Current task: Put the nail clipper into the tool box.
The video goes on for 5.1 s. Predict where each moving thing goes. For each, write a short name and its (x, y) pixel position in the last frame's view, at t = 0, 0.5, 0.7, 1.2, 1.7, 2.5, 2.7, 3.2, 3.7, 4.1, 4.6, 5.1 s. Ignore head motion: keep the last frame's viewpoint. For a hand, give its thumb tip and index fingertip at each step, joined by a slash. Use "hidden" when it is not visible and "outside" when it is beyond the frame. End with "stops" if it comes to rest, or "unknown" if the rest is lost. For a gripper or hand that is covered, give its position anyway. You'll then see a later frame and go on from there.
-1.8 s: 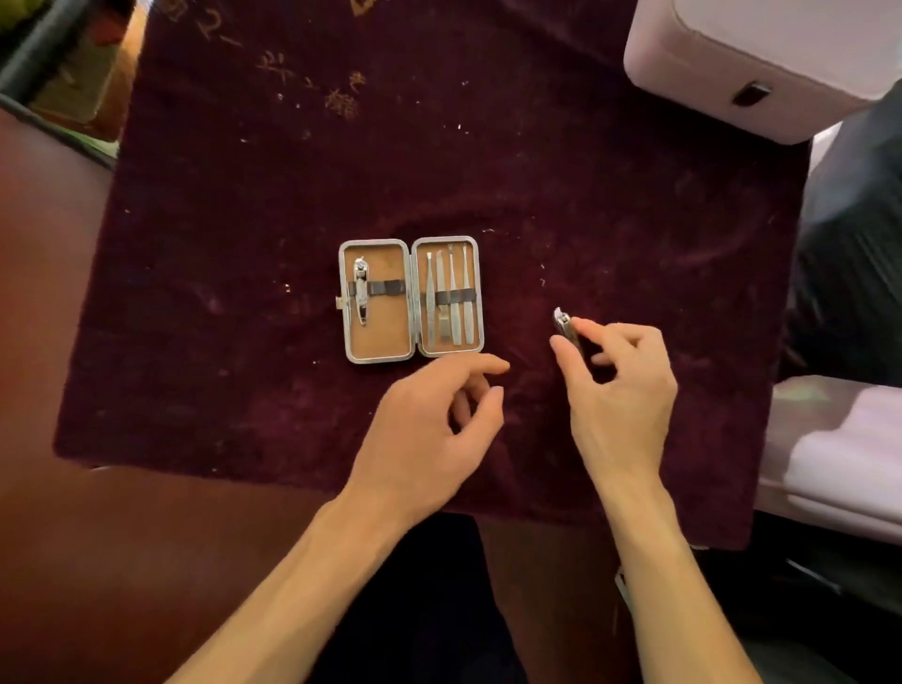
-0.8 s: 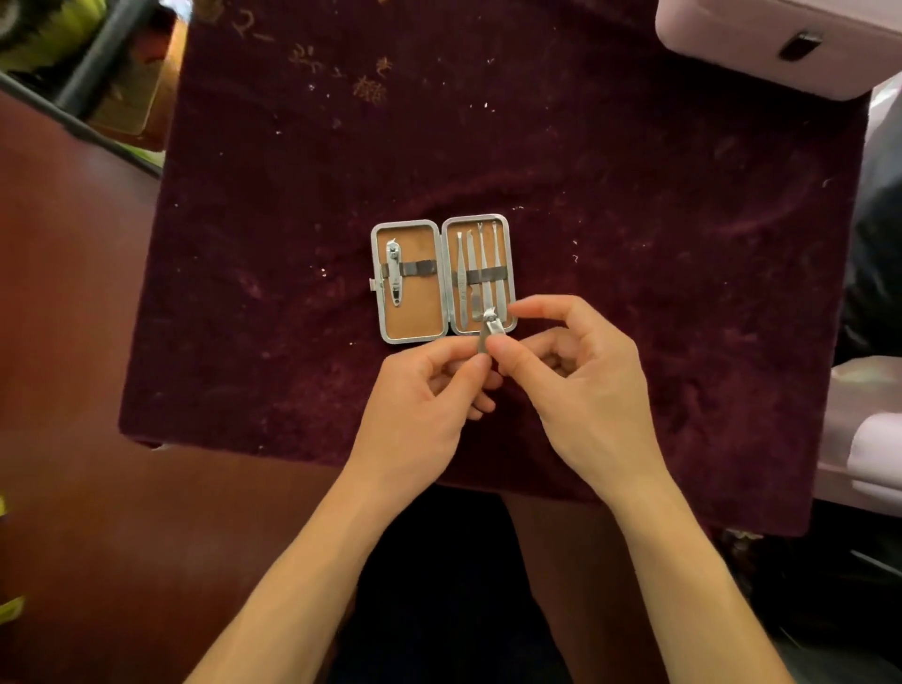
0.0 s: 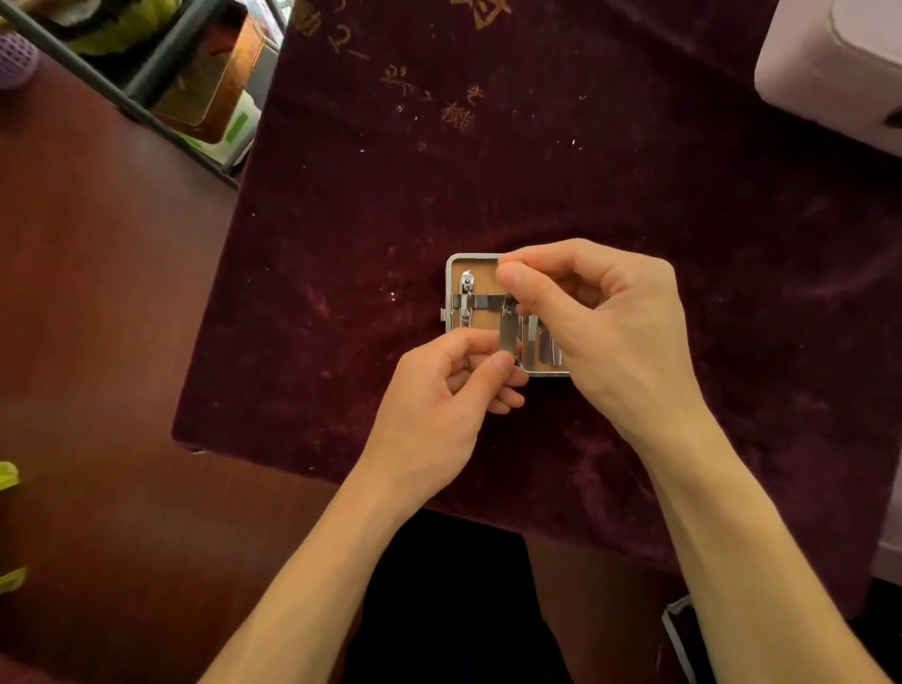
silver slanted nail clipper: (509, 322) (520, 243) (505, 248) (497, 273) (497, 288) (497, 290) (497, 290) (496, 296) (496, 297) (497, 300) stops
left hand: (498, 359)/(514, 346) (479, 351)/(464, 302) (507, 363)/(474, 302) (507, 362)/(484, 299) (505, 362)/(485, 300) (505, 362)/(486, 302) (506, 362)/(486, 302) (503, 360)/(478, 316) (495, 357)/(473, 310) (489, 350)/(470, 311) (492, 349)/(481, 310) (494, 373)/(457, 308)
right hand: (513, 271)/(507, 264) (537, 201)/(526, 183) (519, 204)/(506, 191) (503, 238)/(486, 226) (500, 251)/(485, 238) (507, 253)/(493, 252) (507, 255)/(493, 254) (501, 327)/(496, 312) (504, 343)/(500, 319) (500, 337)/(493, 311) (499, 318)/(524, 297) (573, 339)/(598, 296)

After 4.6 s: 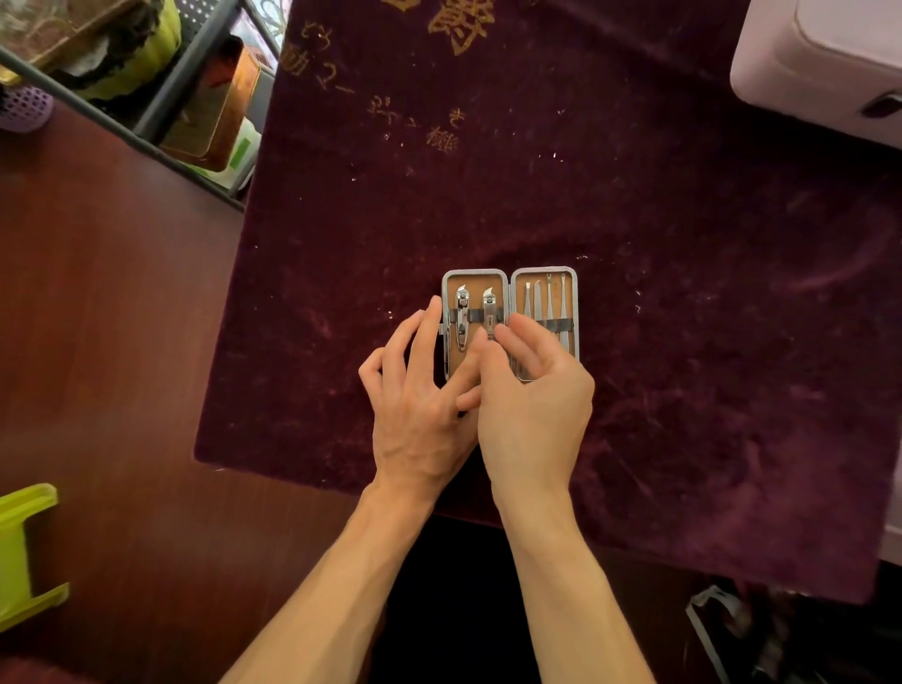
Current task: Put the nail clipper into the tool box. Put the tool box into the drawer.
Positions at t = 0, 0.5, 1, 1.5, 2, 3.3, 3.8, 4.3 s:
brown manicure tool case: (510, 322) (510, 322) (510, 327) (511, 326) (510, 326) (532, 324) (519, 339) (519, 337)
left hand: (485, 361)/(474, 323) (489, 383)/(451, 323) (463, 338)/(440, 295) (464, 336)/(449, 293) (464, 334)/(447, 293) (497, 343)/(504, 295) (502, 362)/(501, 309) (503, 357)/(500, 310)
right hand: (490, 331)/(514, 308) (559, 348)/(579, 308) (574, 345)/(580, 323) (531, 347)/(578, 318) (532, 347)/(577, 317) (527, 362)/(540, 303) (546, 359)/(543, 313) (544, 353)/(539, 312)

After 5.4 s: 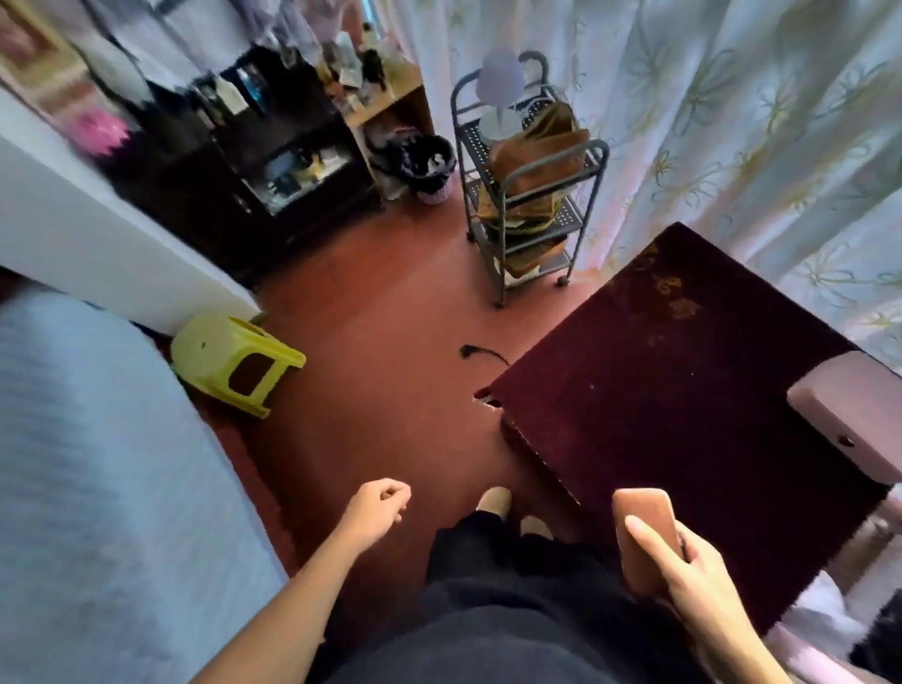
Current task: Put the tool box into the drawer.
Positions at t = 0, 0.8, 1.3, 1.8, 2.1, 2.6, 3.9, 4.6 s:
brown manicure tool case: (645, 539) (498, 467) (422, 369) (359, 244) (319, 198) (277, 143) (250, 66) (315, 155)
left hand: (403, 500)/(411, 504) outside (292, 453)/(303, 455) (257, 390)/(268, 393) (248, 390)/(256, 394) (193, 229)/(201, 232) (205, 116)/(210, 118) (296, 201)/(300, 201)
right hand: (623, 526)/(624, 532) (478, 457)/(489, 478) (400, 359)/(417, 383) (343, 235)/(356, 259) (304, 189)/(317, 210) (261, 129)/(280, 158) (244, 60)/(248, 76) (309, 149)/(315, 163)

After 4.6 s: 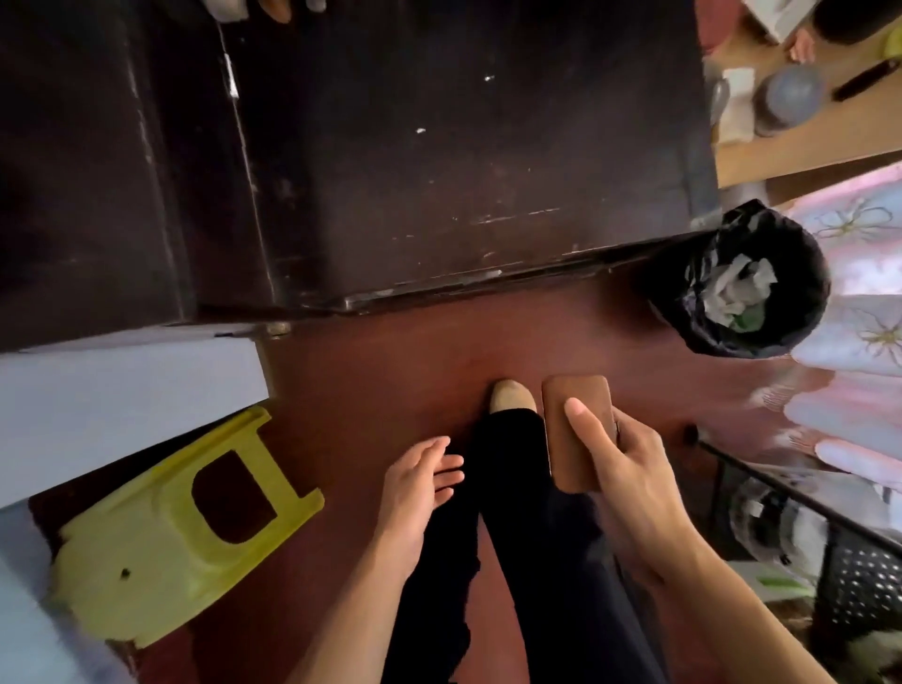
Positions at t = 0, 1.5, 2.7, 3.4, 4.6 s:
brown manicure tool case: (579, 432) (541, 356) (475, 324) (474, 330) (472, 310)
dark wooden drawer: hidden (469, 296) (480, 331) (482, 328) (481, 316)
left hand: (439, 448)/(451, 444) (463, 307)/(466, 301) (432, 364)/(452, 358) (395, 373)/(419, 361) (383, 355)/(404, 346)
right hand: (573, 403)/(561, 439) (533, 344)/(531, 354) (476, 319)/(464, 308) (465, 322)/(474, 316) (553, 329)/(568, 325)

